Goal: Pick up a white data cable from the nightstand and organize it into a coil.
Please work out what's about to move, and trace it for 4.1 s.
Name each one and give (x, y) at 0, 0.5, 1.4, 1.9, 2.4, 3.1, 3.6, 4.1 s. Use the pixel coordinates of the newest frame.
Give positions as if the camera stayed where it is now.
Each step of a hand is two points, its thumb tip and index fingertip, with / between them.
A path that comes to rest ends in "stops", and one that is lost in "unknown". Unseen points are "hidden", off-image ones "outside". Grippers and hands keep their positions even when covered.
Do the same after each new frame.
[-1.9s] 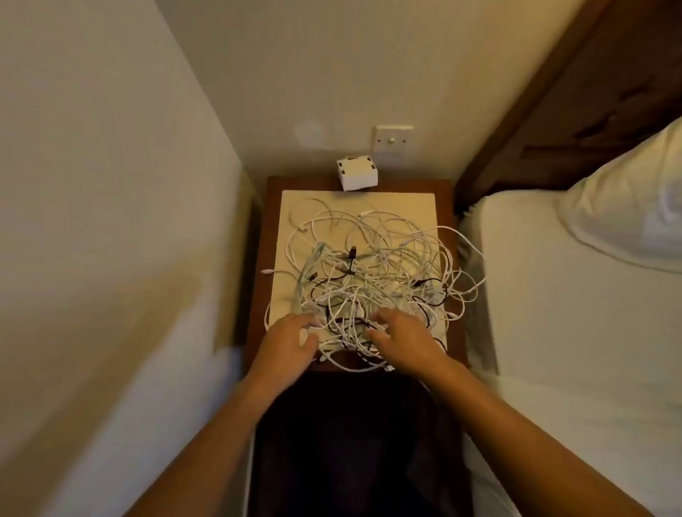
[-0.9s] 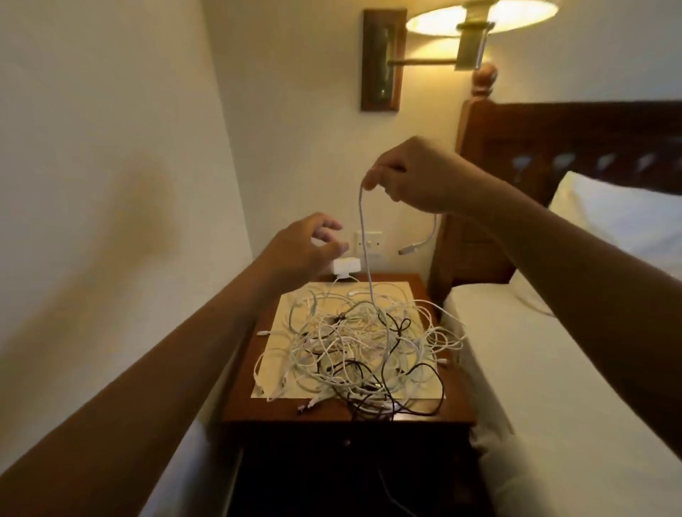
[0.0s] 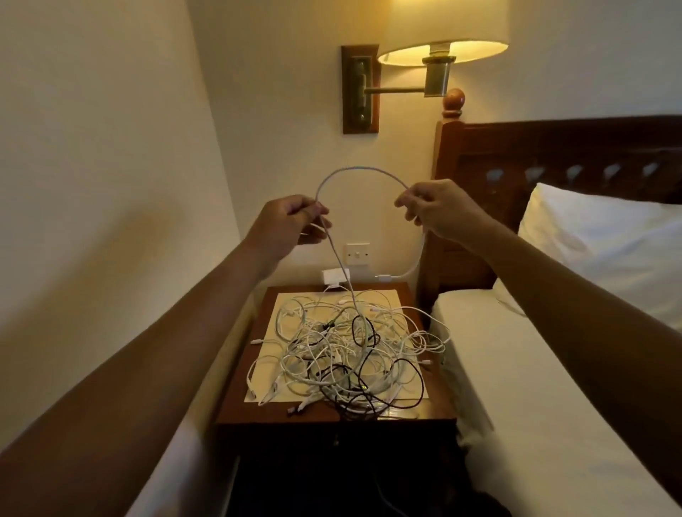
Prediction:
white data cable: (320, 208) (295, 247) (278, 250) (284, 303) (327, 260) (332, 311) (365, 314) (353, 367)
left hand: (314, 209)/(324, 217) (258, 189)/(269, 196) (229, 185)/(244, 191) (224, 260)/(236, 263) (301, 243)/(295, 250) (211, 253)/(223, 263) (350, 306)/(343, 310) (269, 353)/(265, 370)
right hand: (405, 196)/(396, 202) (368, 332)/(364, 322) (328, 364)/(327, 371) (358, 235)/(346, 232) (312, 268)/(304, 276) (462, 374)/(458, 392) (376, 319)/(365, 330) (440, 379)/(431, 390)

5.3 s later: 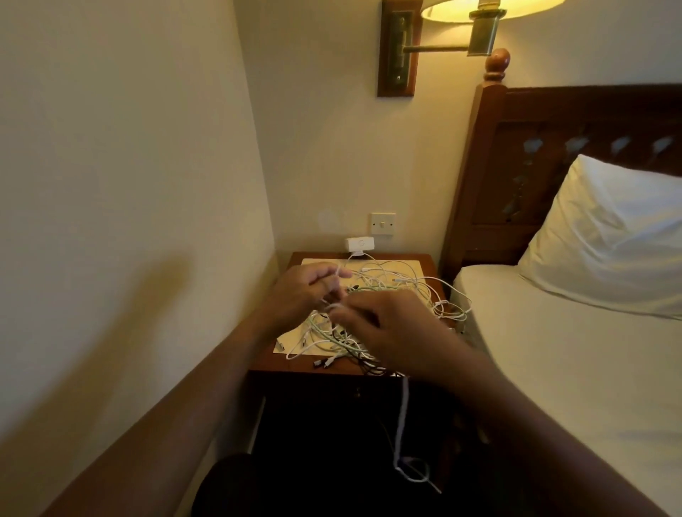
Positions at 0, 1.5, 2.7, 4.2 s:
white data cable: (340, 293) (341, 275) (367, 291) (318, 246)
left hand: (334, 275)/(349, 278) (235, 225)/(244, 237) (353, 231)/(366, 242) (295, 223)/(312, 225)
right hand: (336, 311)/(336, 329) (461, 335)/(452, 340) (365, 315)/(352, 324) (381, 318)/(372, 331)

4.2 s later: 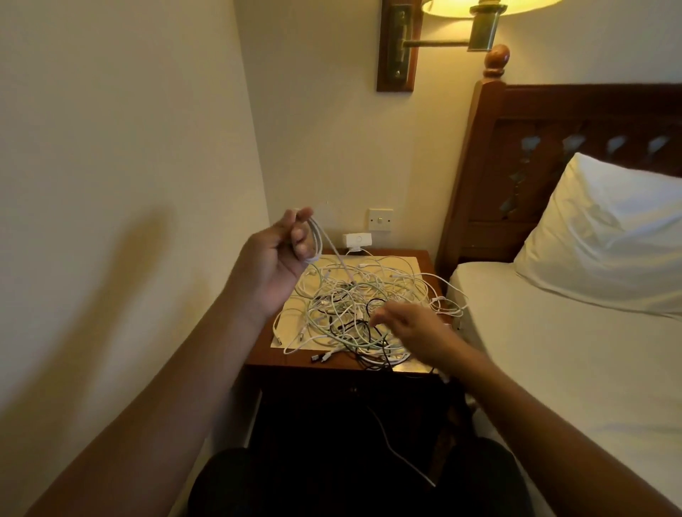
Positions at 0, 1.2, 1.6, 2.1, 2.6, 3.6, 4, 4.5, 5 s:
white data cable: (318, 240) (346, 316) (345, 321) (331, 307) (352, 288) (369, 311) stops
left hand: (296, 216)/(313, 218) (333, 294)/(342, 303) (335, 299)/(348, 316) (315, 287)/(323, 301) (335, 272)/(346, 269) (333, 298)/(348, 298) (351, 308)/(350, 308) (361, 313)/(363, 319) (358, 314)/(363, 308)
right hand: (380, 312)/(371, 326) (365, 304)/(359, 305) (363, 315)/(348, 319) (373, 322)/(370, 330) (380, 306)/(373, 295) (370, 321)/(365, 312) (364, 323)/(357, 306) (378, 310)/(371, 312) (390, 305)/(378, 310)

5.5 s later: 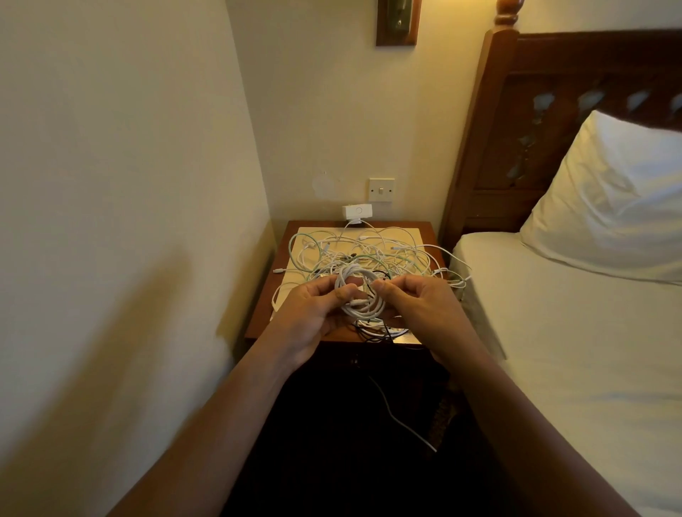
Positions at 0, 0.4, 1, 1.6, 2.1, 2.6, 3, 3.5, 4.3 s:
white data cable: (360, 292) (358, 295) (356, 294) (366, 316) (348, 333) (330, 333) (263, 318) (260, 321) (255, 318)
left hand: (355, 287)/(362, 282) (357, 307)/(363, 284) (348, 304)/(355, 285) (348, 308)/(360, 305) (333, 333)/(346, 332) (316, 335)/(317, 317) (255, 321)/(254, 312) (256, 315)/(248, 309) (248, 318)/(243, 311)
right hand: (376, 282)/(375, 294) (377, 291)/(378, 300) (370, 289)/(367, 295) (375, 324)/(372, 317) (365, 334)/(359, 330) (346, 331)/(341, 326) (340, 316)/(333, 308) (345, 302)/(337, 297) (295, 301)/(287, 298)

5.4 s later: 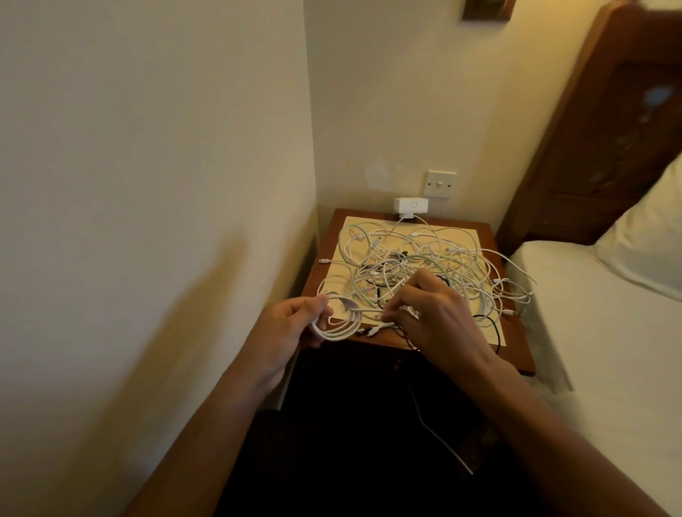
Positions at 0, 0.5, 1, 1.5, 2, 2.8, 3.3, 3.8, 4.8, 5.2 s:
white data cable: (337, 317) (372, 317) (387, 315) (381, 325) (385, 325) (376, 330) (380, 358) (380, 352) (305, 317) (305, 310)
left hand: (320, 299)/(334, 318) (361, 314)/(369, 315) (378, 317)/(372, 298) (379, 329)/(384, 324) (381, 327)/(383, 320) (363, 318)/(364, 306) (368, 338)/(372, 336) (370, 351)/(370, 340) (297, 318)/(297, 319) (302, 303)/(300, 309)
right hand: (385, 316)/(388, 310) (391, 315)/(390, 313) (405, 314)/(393, 307) (399, 320)/(397, 310) (399, 314)/(394, 315) (386, 323)/(380, 319) (383, 348)/(376, 339) (390, 349)/(392, 337) (384, 319)/(381, 307) (363, 294)/(356, 288)

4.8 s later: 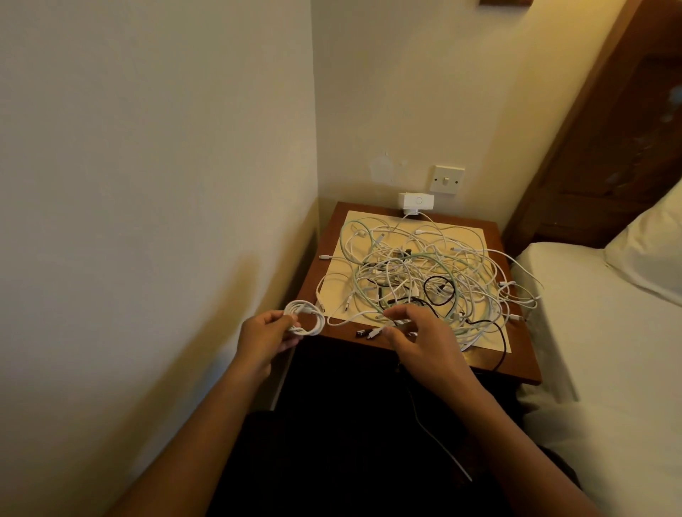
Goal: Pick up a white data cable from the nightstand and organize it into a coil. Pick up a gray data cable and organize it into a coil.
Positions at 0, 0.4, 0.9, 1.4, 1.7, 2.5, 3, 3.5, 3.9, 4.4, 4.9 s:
gray data cable: hidden hidden hidden (360, 223) (416, 160) (441, 73) (462, 117) (466, 103) outside (580, 51) (556, 141)
left hand: (295, 318)/(295, 319) (300, 301)/(298, 308) (288, 302)/(283, 303) (292, 267)/(296, 262) (380, 224)/(365, 200) (443, 31)/(453, 51) (530, 39)/(536, 52) (397, 124)/(389, 148) (431, 143)/(420, 144) (522, 47)/(515, 67) (537, 137)/(515, 147)
right hand: (387, 324)/(384, 311) (365, 296)/(358, 289) (313, 283)/(323, 284) (387, 192)/(383, 208) (474, 54)/(450, 63) (578, 216)/(567, 220) (473, 173)/(476, 149) (515, 101)/(497, 100) outside (641, 80)/(612, 96) (577, 156)/(549, 179)

